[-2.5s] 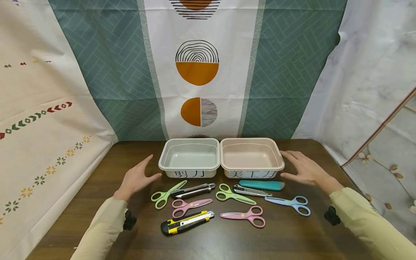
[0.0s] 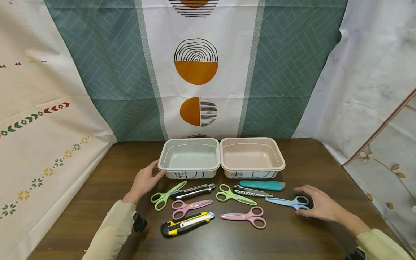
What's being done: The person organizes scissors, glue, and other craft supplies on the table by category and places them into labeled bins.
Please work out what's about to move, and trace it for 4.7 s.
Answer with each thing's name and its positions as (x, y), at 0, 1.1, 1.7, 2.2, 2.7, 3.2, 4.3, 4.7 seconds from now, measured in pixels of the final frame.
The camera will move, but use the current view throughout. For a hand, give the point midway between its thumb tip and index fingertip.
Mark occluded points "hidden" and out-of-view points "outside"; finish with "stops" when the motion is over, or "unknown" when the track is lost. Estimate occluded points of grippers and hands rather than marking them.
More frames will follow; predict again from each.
blue scissors: (291, 203) (292, 203) (289, 201) (287, 200) (278, 191) (260, 180) (222, 153) (218, 151)
right hand: (292, 202) (297, 209) (295, 207) (294, 204) (283, 194) (265, 181) (227, 154) (222, 152)

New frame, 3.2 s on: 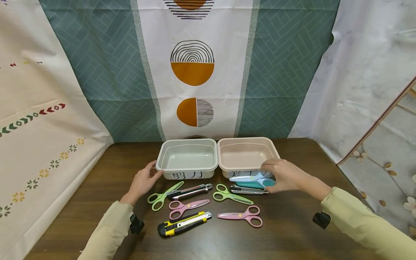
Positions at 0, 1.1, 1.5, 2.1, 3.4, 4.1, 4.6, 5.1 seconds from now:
blue scissors: (256, 179) (219, 153) (215, 151) (205, 155) (199, 159) (195, 166) stops
right hand: (261, 180) (223, 154) (218, 152) (208, 155) (201, 159) (194, 155) (202, 160) (211, 171)

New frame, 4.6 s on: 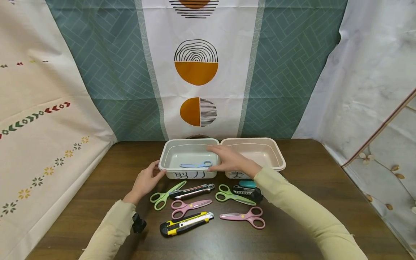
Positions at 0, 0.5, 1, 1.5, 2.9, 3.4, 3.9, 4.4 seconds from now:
pink scissors: (245, 217) (245, 217) (245, 217) (245, 217) (245, 217) (245, 216) (244, 212) (240, 200)
right hand: (204, 160) (214, 171) (226, 182) (235, 196) (249, 222) (249, 221) (249, 217) (245, 203)

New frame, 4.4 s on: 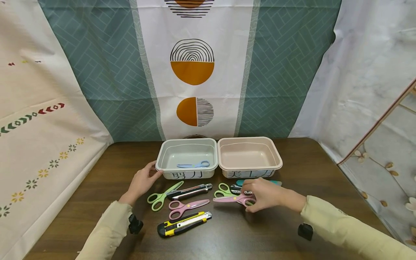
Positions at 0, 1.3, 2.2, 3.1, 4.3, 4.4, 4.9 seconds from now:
pink scissors: (237, 199) (209, 158) (201, 148) (195, 153) (194, 163) stops
right hand: (242, 203) (213, 159) (205, 151) (198, 156) (201, 155) (202, 156) (205, 163)

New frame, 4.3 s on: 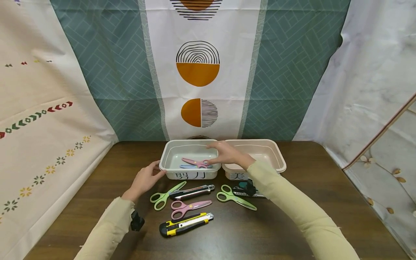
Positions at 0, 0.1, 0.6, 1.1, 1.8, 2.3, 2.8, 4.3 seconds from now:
right hand: (205, 156) (205, 157) (209, 163) (213, 175) (227, 187) (235, 194) (240, 201) (243, 207)

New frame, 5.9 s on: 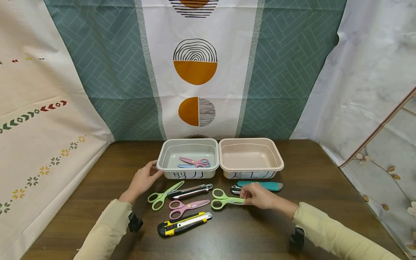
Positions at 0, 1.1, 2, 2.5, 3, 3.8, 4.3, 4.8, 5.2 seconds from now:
green scissors: (229, 200) (218, 168) (207, 146) (195, 146) (192, 151) (190, 155) (190, 165) stops
right hand: (241, 203) (232, 171) (219, 148) (207, 149) (203, 154) (200, 158) (198, 159) (201, 158) (204, 160)

